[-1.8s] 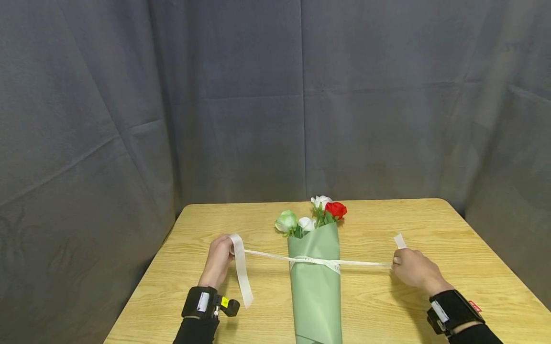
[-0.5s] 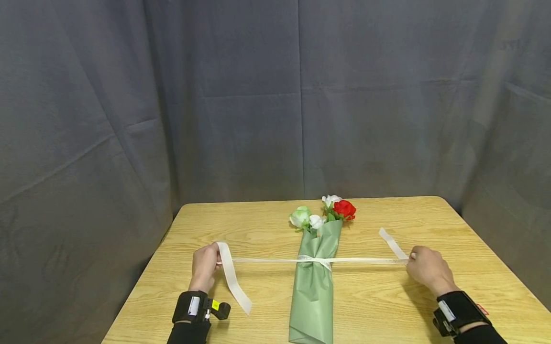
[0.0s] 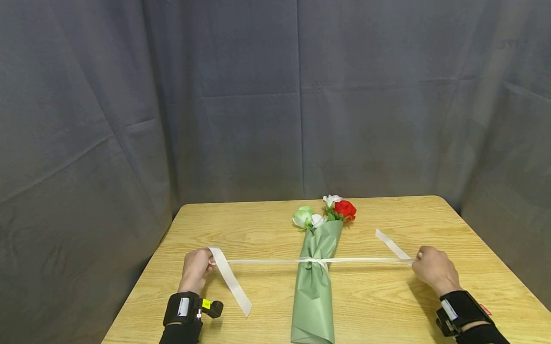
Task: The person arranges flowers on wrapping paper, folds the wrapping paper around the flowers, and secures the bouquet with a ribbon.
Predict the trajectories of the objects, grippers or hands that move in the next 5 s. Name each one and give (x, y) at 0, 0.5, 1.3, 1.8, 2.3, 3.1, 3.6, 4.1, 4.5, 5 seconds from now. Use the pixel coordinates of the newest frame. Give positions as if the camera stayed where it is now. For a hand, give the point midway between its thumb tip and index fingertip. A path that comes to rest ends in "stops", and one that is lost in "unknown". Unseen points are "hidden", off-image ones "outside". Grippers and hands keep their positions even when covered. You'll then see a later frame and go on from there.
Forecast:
left hand: (219, 251) (214, 252) (208, 254) (200, 258) (199, 256) (200, 237) (252, 235) (288, 266) (276, 258) (252, 256)
right hand: (412, 256) (418, 255) (428, 254) (429, 252) (428, 253) (397, 239) (364, 247) (342, 263) (349, 264) (365, 260)

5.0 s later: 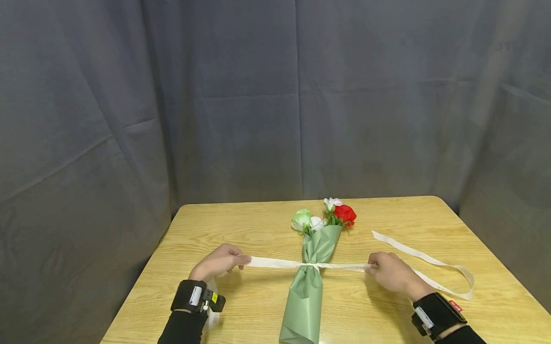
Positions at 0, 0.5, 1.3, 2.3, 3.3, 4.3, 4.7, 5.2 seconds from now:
left hand: (249, 258) (239, 239) (260, 210) (285, 203) (277, 203) (278, 207) stops
right hand: (362, 265) (369, 263) (366, 248) (363, 237) (373, 224) (394, 199) (387, 207) (374, 215)

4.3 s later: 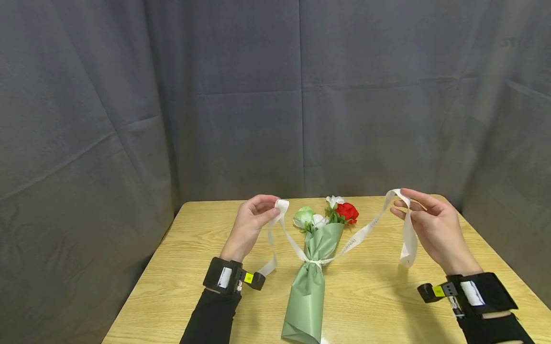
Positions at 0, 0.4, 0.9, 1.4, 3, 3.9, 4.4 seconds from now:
right hand: (396, 196) (390, 205) (376, 213) (375, 218) (379, 266) (373, 269) (373, 215)

